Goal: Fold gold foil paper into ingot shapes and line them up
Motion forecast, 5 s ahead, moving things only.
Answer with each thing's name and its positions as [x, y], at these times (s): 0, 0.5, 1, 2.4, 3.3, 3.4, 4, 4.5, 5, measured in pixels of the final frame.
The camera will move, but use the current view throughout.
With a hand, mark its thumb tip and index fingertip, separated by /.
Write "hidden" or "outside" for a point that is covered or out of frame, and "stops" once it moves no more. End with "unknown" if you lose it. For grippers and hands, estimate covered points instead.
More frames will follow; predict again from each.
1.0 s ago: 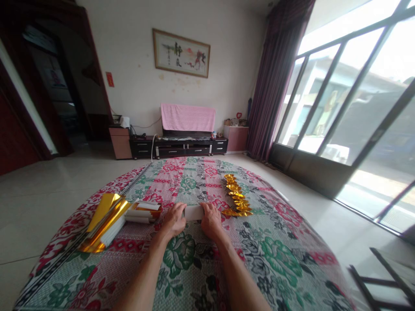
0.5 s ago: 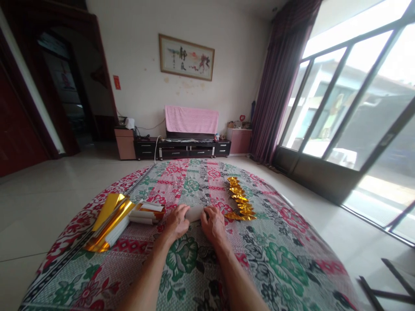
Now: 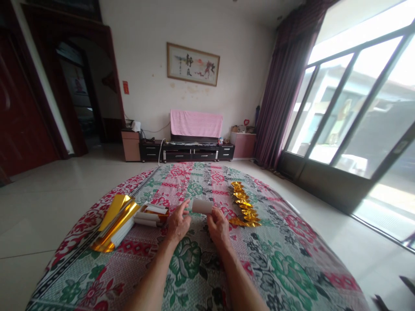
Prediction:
small gold foil sheet with white back: [202, 206] [197, 210] [199, 213] [199, 214] [199, 212] [200, 212] [199, 219] stops
left hand: [188, 215]/[190, 201] [189, 207]/[189, 201] [192, 212]/[189, 196] [194, 213]/[196, 206] [194, 211]/[198, 209] [195, 211]/[198, 210] [198, 214]/[200, 212] [198, 213]/[201, 216] [193, 212]/[198, 209]

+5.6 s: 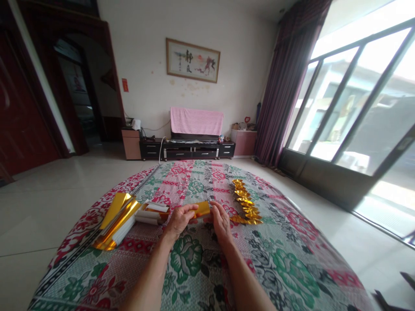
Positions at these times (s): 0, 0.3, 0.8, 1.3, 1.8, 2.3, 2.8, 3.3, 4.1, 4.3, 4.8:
left hand: [196, 212]/[199, 205] [193, 210]/[195, 205] [192, 205]/[195, 205] [197, 211]/[200, 207] [197, 213]/[200, 207] [198, 214]/[201, 210] [190, 211]/[194, 200] [200, 214]/[206, 212] [200, 211]/[204, 210] [200, 210]/[204, 208] [196, 207]/[197, 205]
right hand: [214, 207]/[209, 202] [211, 217]/[210, 199] [207, 211]/[204, 208] [208, 210]/[205, 208] [209, 209]/[205, 208] [206, 213]/[203, 213] [209, 210]/[208, 211] [209, 208]/[208, 206] [206, 209]/[206, 210] [207, 207]/[206, 209] [207, 209]/[208, 206]

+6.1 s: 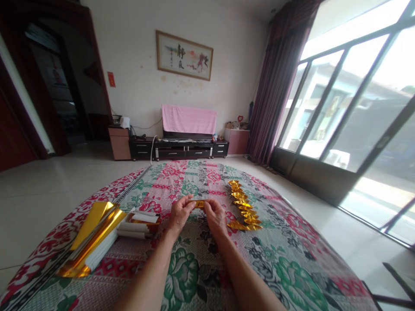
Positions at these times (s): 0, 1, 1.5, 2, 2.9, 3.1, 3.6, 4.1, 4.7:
left hand: [196, 202]/[194, 195] [196, 202]/[194, 197] [195, 202]/[194, 196] [196, 202]/[194, 196] [194, 200]/[192, 193] [198, 204]/[195, 194] [198, 206]/[194, 194] [198, 204]/[198, 204] [199, 205]/[199, 208]

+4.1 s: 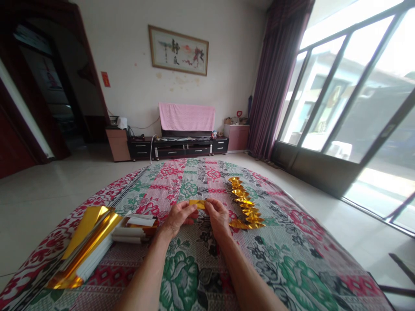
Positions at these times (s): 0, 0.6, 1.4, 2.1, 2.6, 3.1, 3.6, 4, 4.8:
right hand: [207, 201]/[206, 200] [200, 206]/[203, 197] [199, 207]/[201, 199] [203, 204]/[204, 200] [203, 201]/[199, 198] [200, 206]/[197, 202] [203, 202]/[200, 207] [202, 203]/[199, 208] [202, 204]/[201, 210]

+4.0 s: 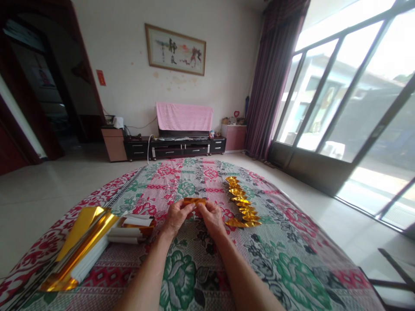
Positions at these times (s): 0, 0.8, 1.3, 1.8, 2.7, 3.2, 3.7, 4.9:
left hand: [195, 204]/[195, 203] [191, 203]/[190, 205] [187, 199]/[189, 201] [188, 200]/[189, 197] [192, 203]/[194, 199] stops

